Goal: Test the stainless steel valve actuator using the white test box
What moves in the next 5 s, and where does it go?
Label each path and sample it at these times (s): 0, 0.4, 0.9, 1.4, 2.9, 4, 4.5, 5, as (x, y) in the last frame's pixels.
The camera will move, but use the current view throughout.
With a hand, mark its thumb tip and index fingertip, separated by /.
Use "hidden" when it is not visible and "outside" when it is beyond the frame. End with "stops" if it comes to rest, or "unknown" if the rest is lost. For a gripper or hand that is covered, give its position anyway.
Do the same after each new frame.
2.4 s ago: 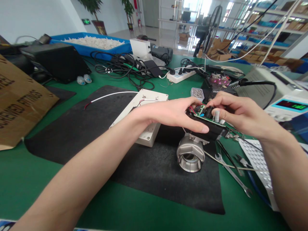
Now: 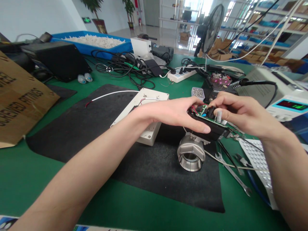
left hand: (209, 133)/(207, 110) (210, 128)/(205, 109) (209, 127)/(205, 109) (211, 125)/(204, 108) (213, 129)/(207, 109) (212, 128)/(206, 110) (212, 130)/(209, 107) (213, 133)/(212, 105)
right hand: (213, 115)/(210, 113) (212, 113)/(204, 108) (212, 111)/(205, 106) (212, 110)/(205, 105) (215, 113)/(204, 106) (214, 112)/(204, 106) (218, 111)/(208, 104) (228, 136)/(209, 102)

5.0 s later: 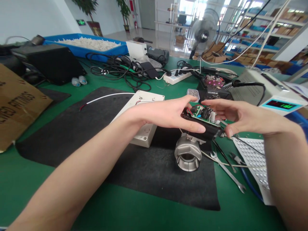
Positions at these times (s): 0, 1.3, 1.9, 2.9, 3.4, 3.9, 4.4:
steel valve with black actuator and green circuit board: (196, 131) (184, 128) (179, 146) (173, 153) (172, 156) (172, 152) (173, 150)
left hand: (205, 132)/(205, 106) (171, 147)/(184, 111) (159, 171)/(176, 129) (172, 129)/(180, 131) (173, 129)/(176, 129) (174, 126)/(179, 124) (173, 124)/(179, 124)
right hand: (220, 135)/(202, 103) (190, 146)/(205, 124) (183, 169)/(204, 132) (182, 178)/(201, 135) (222, 151)/(220, 153) (221, 150)/(220, 151) (225, 151)/(225, 152)

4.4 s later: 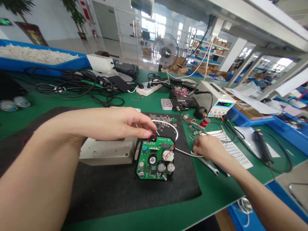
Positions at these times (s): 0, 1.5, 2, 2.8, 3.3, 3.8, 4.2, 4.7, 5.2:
steel valve with black actuator and green circuit board: (155, 158) (154, 162) (155, 158) (154, 156) (154, 156) (155, 153) (158, 151) stops
thin metal rod: hidden (214, 166) (193, 163) (168, 152) (172, 145) hidden hidden hidden hidden
left hand: (152, 135)/(157, 134) (150, 138)/(156, 137) (150, 135)/(156, 135) (150, 133)/(155, 136) (150, 133)/(154, 137) (151, 131)/(153, 135) (134, 116)/(136, 116) (117, 114)/(119, 114) (118, 112)/(118, 112)
right hand: (199, 146)/(199, 147) (196, 173)/(194, 158) (189, 167)/(178, 166) (171, 158)/(158, 157) (168, 151)/(160, 154) (186, 139)/(182, 128) (158, 175)/(172, 130) stops

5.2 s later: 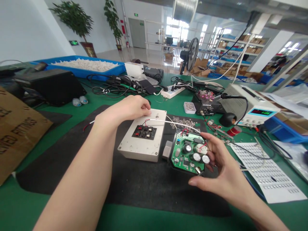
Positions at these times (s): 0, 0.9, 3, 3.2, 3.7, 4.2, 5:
steel valve with black actuator and green circuit board: (189, 153) (193, 141) stops
thin metal rod: hidden hidden (239, 178) (235, 171) (212, 156) (212, 157) (205, 160)
right hand: (189, 177)/(202, 135) (200, 173)/(204, 125) (255, 182)/(252, 185) (258, 185)/(258, 184) (232, 173)/(231, 175) (229, 171)/(229, 175) (222, 180)/(217, 180)

